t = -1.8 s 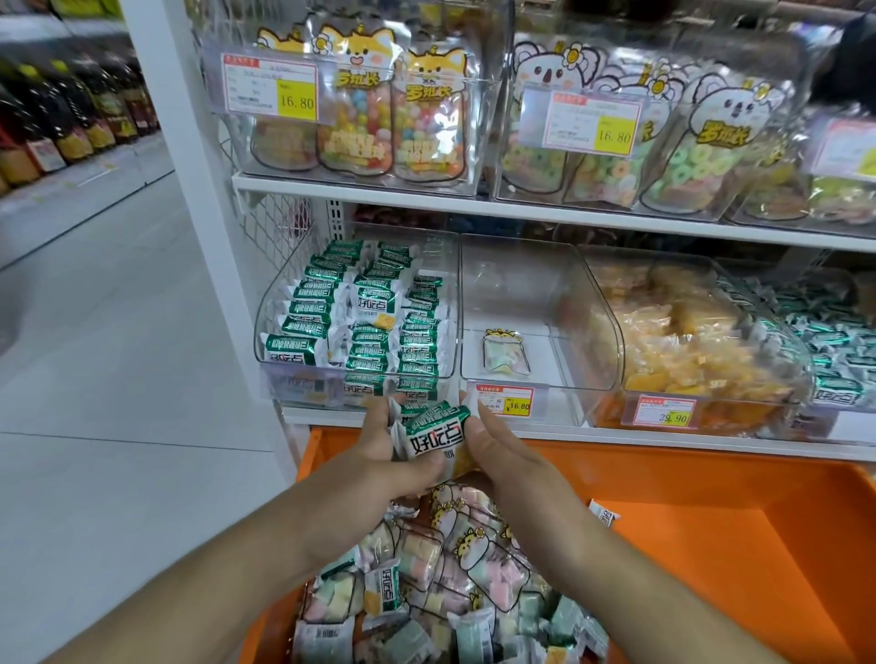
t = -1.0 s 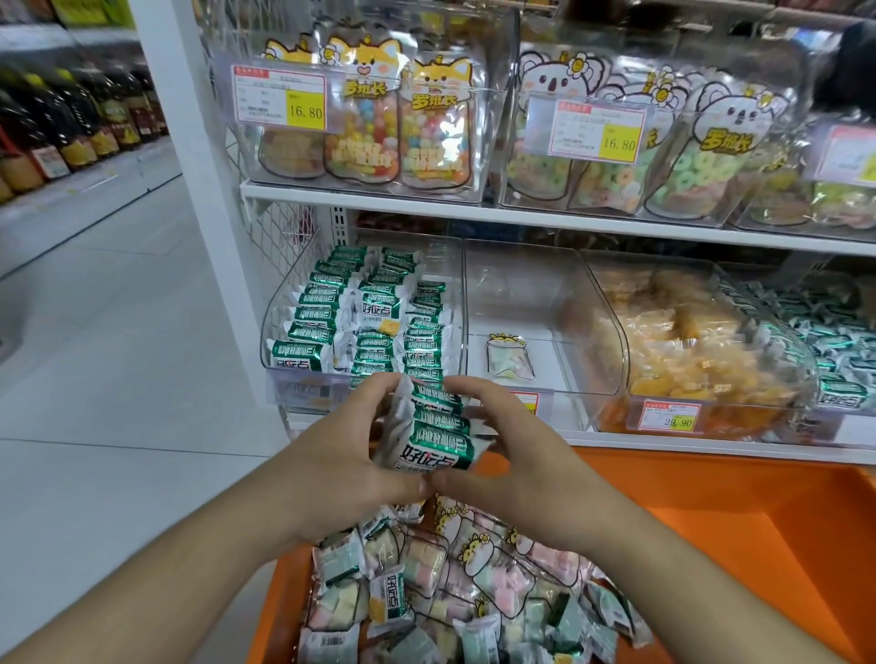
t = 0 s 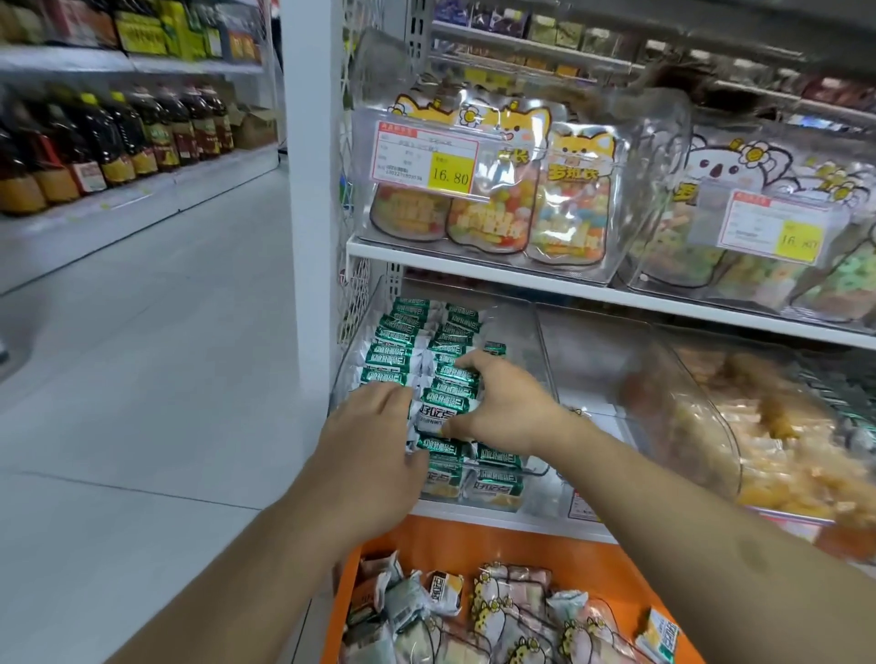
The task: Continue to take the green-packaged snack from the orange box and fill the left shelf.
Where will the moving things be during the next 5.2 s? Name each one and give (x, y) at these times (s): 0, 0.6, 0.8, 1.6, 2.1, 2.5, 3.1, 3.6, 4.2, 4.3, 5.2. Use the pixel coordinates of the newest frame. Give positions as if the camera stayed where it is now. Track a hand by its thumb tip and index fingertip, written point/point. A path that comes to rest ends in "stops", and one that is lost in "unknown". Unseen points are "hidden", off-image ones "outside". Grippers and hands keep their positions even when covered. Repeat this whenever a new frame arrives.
green-and-white snack packet: hidden hidden hidden hidden (379, 619) (386, 626) (472, 622) (561, 587) (544, 528) (535, 516) (455, 414)
green-and-white snack packet: hidden hidden hidden hidden (411, 608) (413, 611) (520, 614) (649, 614) (580, 555) (569, 545) (454, 443)
left hand: (429, 434)/(416, 374) (426, 439)/(418, 378) (426, 438)/(420, 374) (456, 603)/(461, 547) outside/(409, 628) outside/(381, 628) (477, 649)/(470, 582) (588, 626)/(575, 563) (575, 574)/(559, 530) (565, 563)/(554, 523) (407, 447)/(421, 389)
right hand: (441, 428)/(457, 357) (434, 428)/(459, 361) (431, 433)/(459, 359) (500, 622)/(508, 571) outside/(438, 604) (428, 629)/(416, 589) (531, 620)/(526, 612) (675, 619)/(659, 599) (603, 556)/(602, 538) (595, 542)/(590, 524) (466, 444)/(467, 388)

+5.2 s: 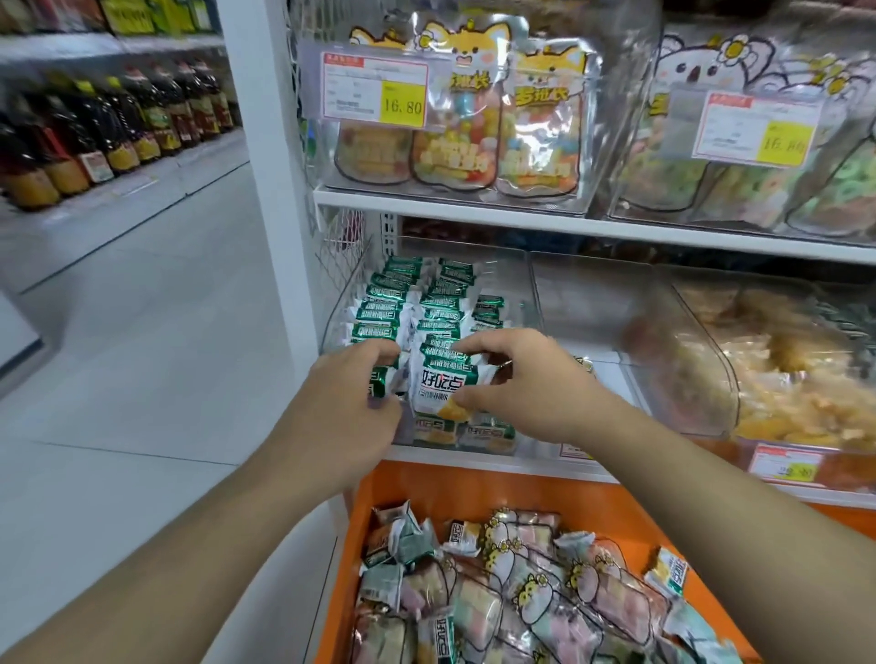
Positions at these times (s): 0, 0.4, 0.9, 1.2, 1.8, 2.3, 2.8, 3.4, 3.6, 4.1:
left hand: (392, 392)/(405, 337) (386, 400)/(403, 342) (402, 403)/(422, 332) (405, 404)/(426, 333) (413, 414)/(433, 347) (417, 405)/(431, 348) (481, 293)/(482, 268) (474, 281)/(464, 259) (489, 286)/(487, 255) (475, 288)/(472, 265)
right hand: (451, 387)/(453, 335) (446, 378)/(447, 328) (441, 398)/(440, 343) (457, 404)/(450, 338) (448, 427)/(442, 354) (475, 395)/(474, 344) (536, 369)/(530, 310) (535, 373)/(525, 316) stops

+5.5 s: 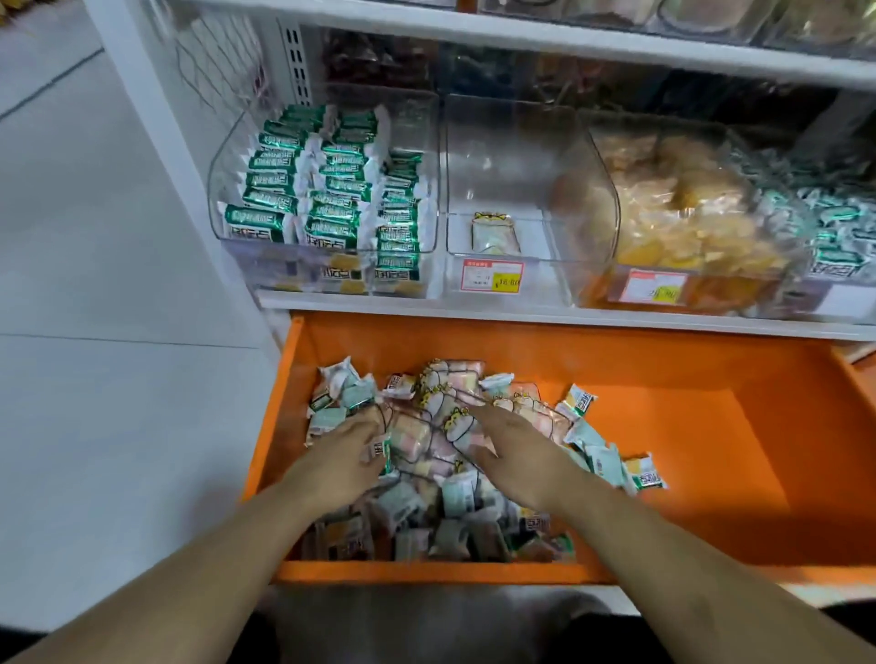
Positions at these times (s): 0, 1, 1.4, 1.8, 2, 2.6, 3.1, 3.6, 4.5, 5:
green-and-white snack packet: (382, 457) (397, 436) (400, 350) (400, 307) (416, 298) (405, 259) (392, 100) hidden hidden (409, 121)
green-and-white snack packet: hidden (457, 430) (449, 322) (439, 297) (436, 300) (412, 285) (394, 124) hidden hidden (408, 151)
left hand: (386, 454)/(381, 429) (404, 424)/(383, 408) (395, 312)/(405, 322) (423, 294)/(422, 293) (429, 305)/(431, 288) (423, 296)/(414, 251) (407, 124)/(381, 97) unknown
right hand: (471, 442)/(471, 401) (453, 438)/(463, 429) (476, 360)/(460, 311) (459, 317)/(461, 251) (455, 285)/(453, 244) (419, 294)/(426, 237) (427, 239)/(436, 150) unknown

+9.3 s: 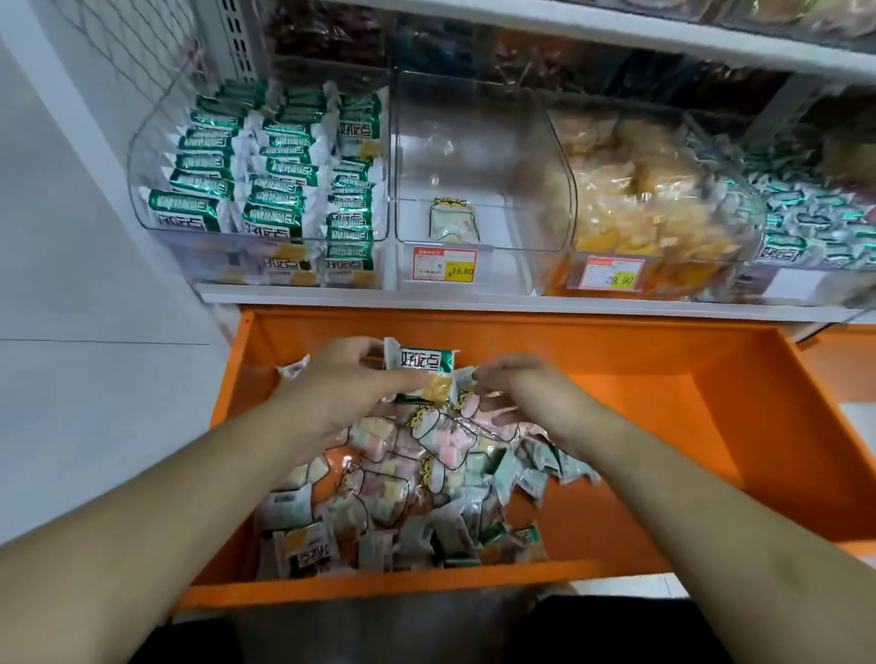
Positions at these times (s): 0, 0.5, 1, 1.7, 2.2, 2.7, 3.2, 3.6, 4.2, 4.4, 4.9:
green-and-white snack packet: (411, 370) (413, 405) (388, 350) (374, 263) (365, 254) (309, 138) (333, 90) (355, 105) (356, 125) (355, 123) (349, 129)
green-and-white snack packet: (427, 374) (426, 406) (399, 348) (376, 233) (362, 209) (277, 53) (317, 52) (347, 76) (351, 106) (349, 101) (345, 116)
green-and-white snack packet: (476, 468) (485, 466) (466, 371) (443, 250) (392, 246) (314, 119) (330, 85) (354, 101) (355, 127) (353, 123) (351, 141)
left hand: (439, 384)/(411, 364) (444, 414)/(407, 386) (412, 363)/(391, 332) (400, 288)/(393, 241) (405, 291)/(382, 241) (353, 184)/(316, 112) (351, 127)/(319, 97) (369, 138)/(359, 62) (368, 162)/(366, 84) (373, 157)/(369, 73) (363, 161)/(356, 104)
right hand: (479, 381)/(472, 382) (488, 471)/(489, 463) (479, 373)/(462, 329) (462, 274)/(463, 255) (415, 277)/(415, 253) (354, 184)/(372, 136) (372, 180)/(388, 107) (383, 190)/(392, 111) (381, 193)/(390, 114) stops

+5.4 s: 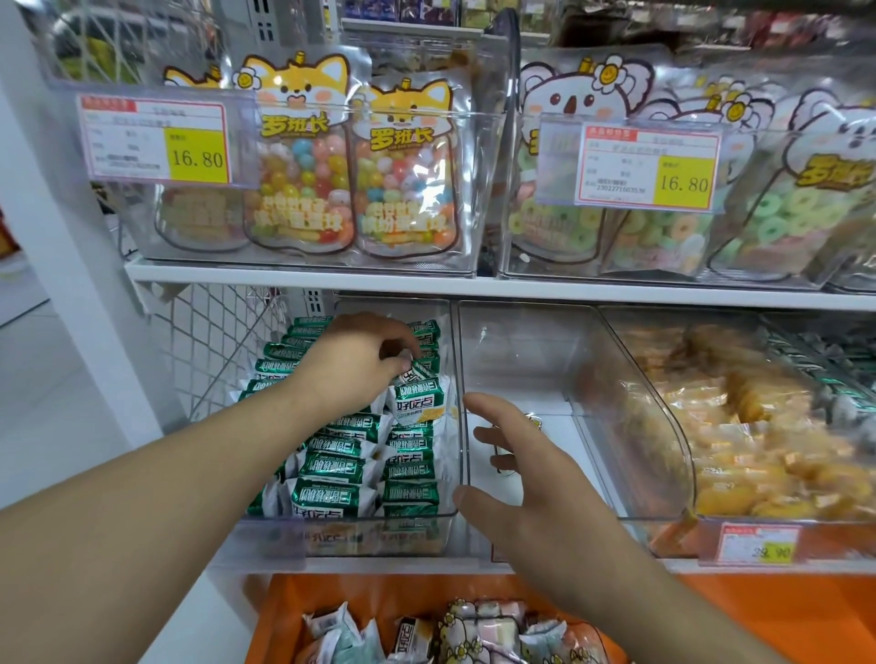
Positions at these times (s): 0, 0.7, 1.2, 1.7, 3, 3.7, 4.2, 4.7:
green-and-white snack packet: (359, 643) (359, 643) (359, 643) (359, 643) (359, 643) (359, 662) (360, 653) outside
left hand: (408, 354)/(417, 352) (438, 385)/(424, 357) (424, 390)/(434, 355) (422, 413)/(432, 348) (429, 451)/(438, 417) outside/(357, 646) outside/(351, 638) outside
right hand: (455, 477)/(466, 381) (455, 479)/(465, 385) (458, 491)/(452, 394) (463, 491)/(449, 399) (471, 568)/(467, 480) outside outside outside

